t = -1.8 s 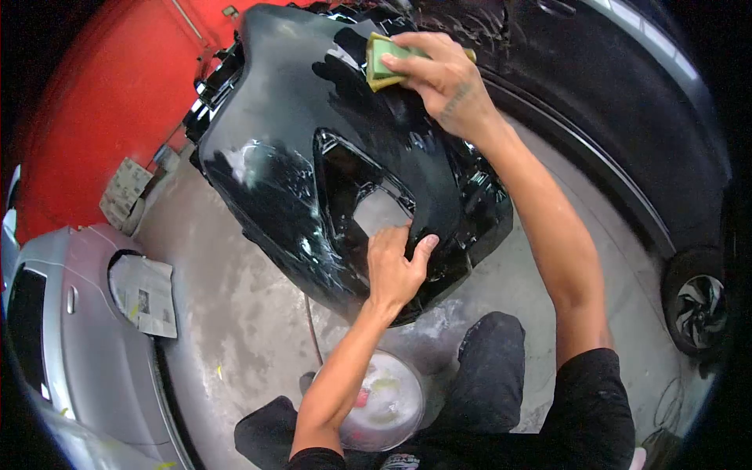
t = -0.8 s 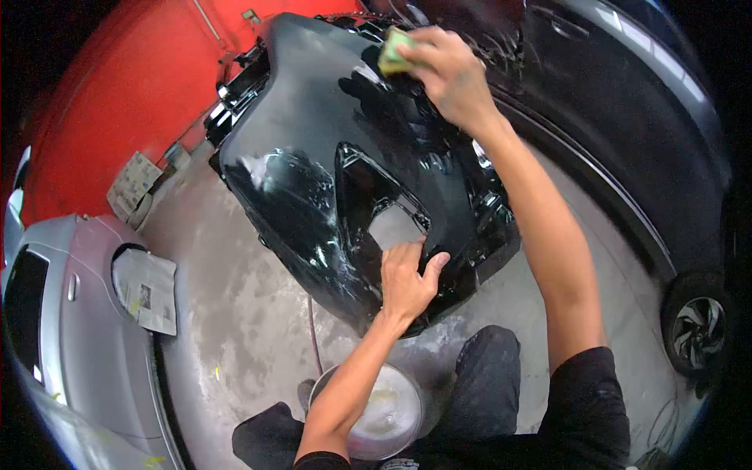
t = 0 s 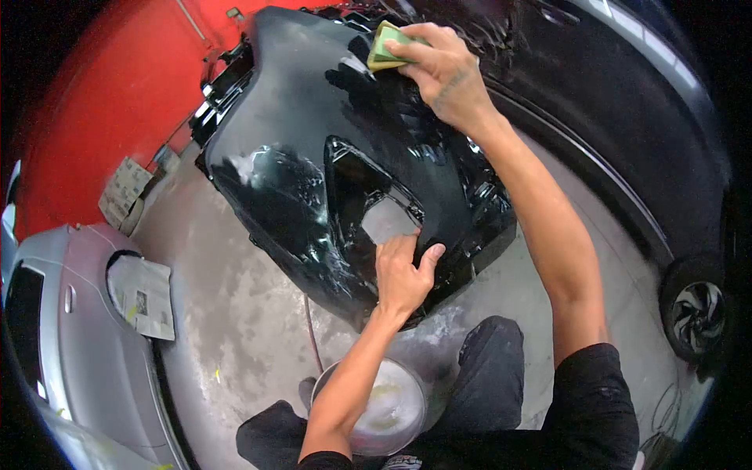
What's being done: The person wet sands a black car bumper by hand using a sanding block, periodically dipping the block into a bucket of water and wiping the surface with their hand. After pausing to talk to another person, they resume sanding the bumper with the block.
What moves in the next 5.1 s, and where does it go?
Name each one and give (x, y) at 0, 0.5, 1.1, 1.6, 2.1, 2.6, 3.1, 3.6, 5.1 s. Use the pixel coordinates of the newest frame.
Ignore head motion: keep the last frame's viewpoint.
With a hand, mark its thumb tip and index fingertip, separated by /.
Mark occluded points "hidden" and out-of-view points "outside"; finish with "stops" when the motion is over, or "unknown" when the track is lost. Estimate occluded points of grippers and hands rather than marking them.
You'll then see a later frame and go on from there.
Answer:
green sanding block with yellow sandpaper: (399, 49) (442, 119) (422, 70) (474, 324) (441, 348) (439, 347) (402, 396) (391, 400) outside
left hand: (440, 245)/(418, 234) (439, 242)/(418, 232) (442, 243)/(419, 235) (391, 92)/(380, 47) (406, 110)/(409, 69) (448, 260)/(468, 221) (338, 360)/(337, 346) (319, 364)/(317, 353) (150, 331)/(162, 327)
right hand: (410, 72)/(397, 53) (441, 136)/(430, 115) (422, 86)/(408, 64) (477, 326)/(469, 306) (439, 336)/(436, 304) (438, 335)/(434, 307) (386, 395)/(379, 386) (390, 402)/(394, 398) outside

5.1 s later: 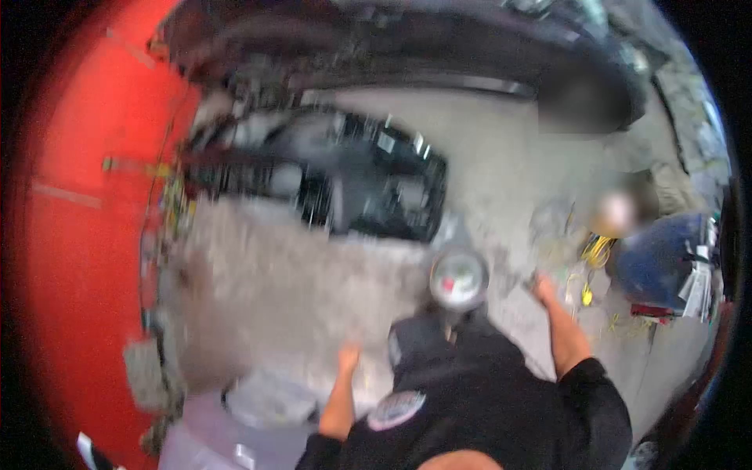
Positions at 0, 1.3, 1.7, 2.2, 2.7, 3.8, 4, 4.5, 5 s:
green sanding block with yellow sandpaper: (532, 286) (471, 308) (479, 302) (480, 316) (465, 315) (473, 324) (474, 327) (469, 327) (449, 331)
left hand: (361, 341)/(358, 339) (303, 281)/(301, 277) (314, 291)/(314, 286) (317, 291)/(315, 286) (307, 268)/(303, 269) (326, 270)/(325, 264) (327, 276)/(324, 268) (317, 281)/(314, 281) (317, 251)/(321, 245)
right hand: (523, 280)/(533, 272) (470, 298)/(480, 294) (474, 288)/(484, 279) (476, 303)/(487, 299) (465, 304)/(476, 298) (473, 311)/(484, 306) (473, 312)/(483, 309) (469, 314)/(477, 311) (456, 318)/(467, 313)

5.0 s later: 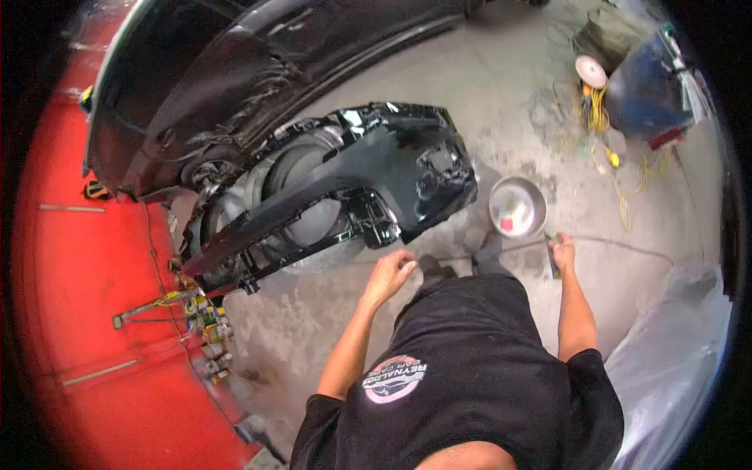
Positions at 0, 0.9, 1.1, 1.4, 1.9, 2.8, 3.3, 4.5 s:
green sanding block with yellow sandpaper: (553, 256) (432, 164) (418, 156) (409, 152) (393, 155) (387, 152) (394, 148) (380, 143)
left hand: (414, 261)/(410, 254) (306, 146)/(296, 139) (305, 147)/(295, 141) (306, 148)/(298, 144) stops
right hand: (552, 241)/(557, 231) (433, 176)/(431, 156) (421, 169)/(418, 149) (409, 162)/(407, 147) (393, 164)/(388, 153) (384, 163)/(379, 151) (394, 159)/(388, 147) (383, 152)/(371, 142)

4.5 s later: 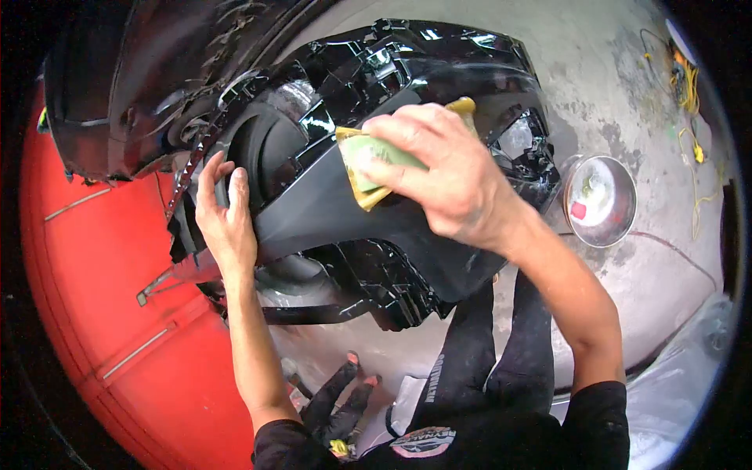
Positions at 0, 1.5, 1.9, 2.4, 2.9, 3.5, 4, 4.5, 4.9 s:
green sanding block with yellow sandpaper: (397, 156) (389, 123) (458, 104) (444, 140) (454, 142) (441, 153) (461, 160) (430, 190) (454, 170)
right hand: (406, 180)/(369, 159) (408, 146)/(370, 131) (468, 128)/(447, 95) (441, 170)/(436, 143) (451, 162)/(441, 138) (436, 182)/(420, 157) (457, 185)/(454, 165) (432, 211)/(422, 191) (443, 197)/(438, 175)

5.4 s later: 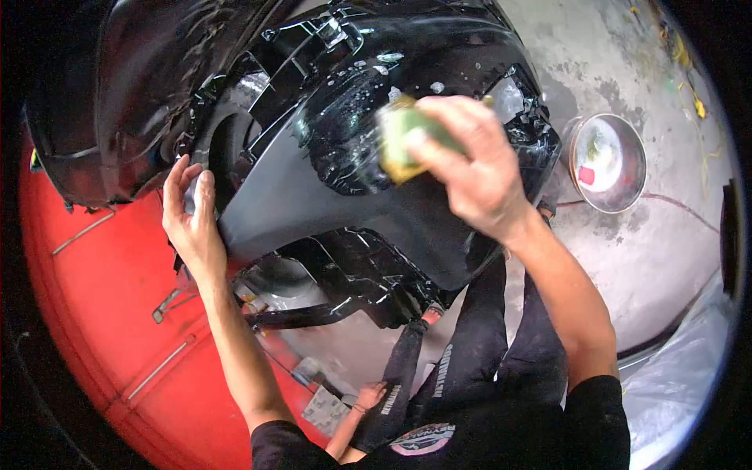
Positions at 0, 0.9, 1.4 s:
green sanding block with yellow sandpaper: (425, 136) (428, 127) (398, 120)
right hand: (428, 160)/(411, 138) (421, 162)/(410, 136) (404, 147)/(378, 122)

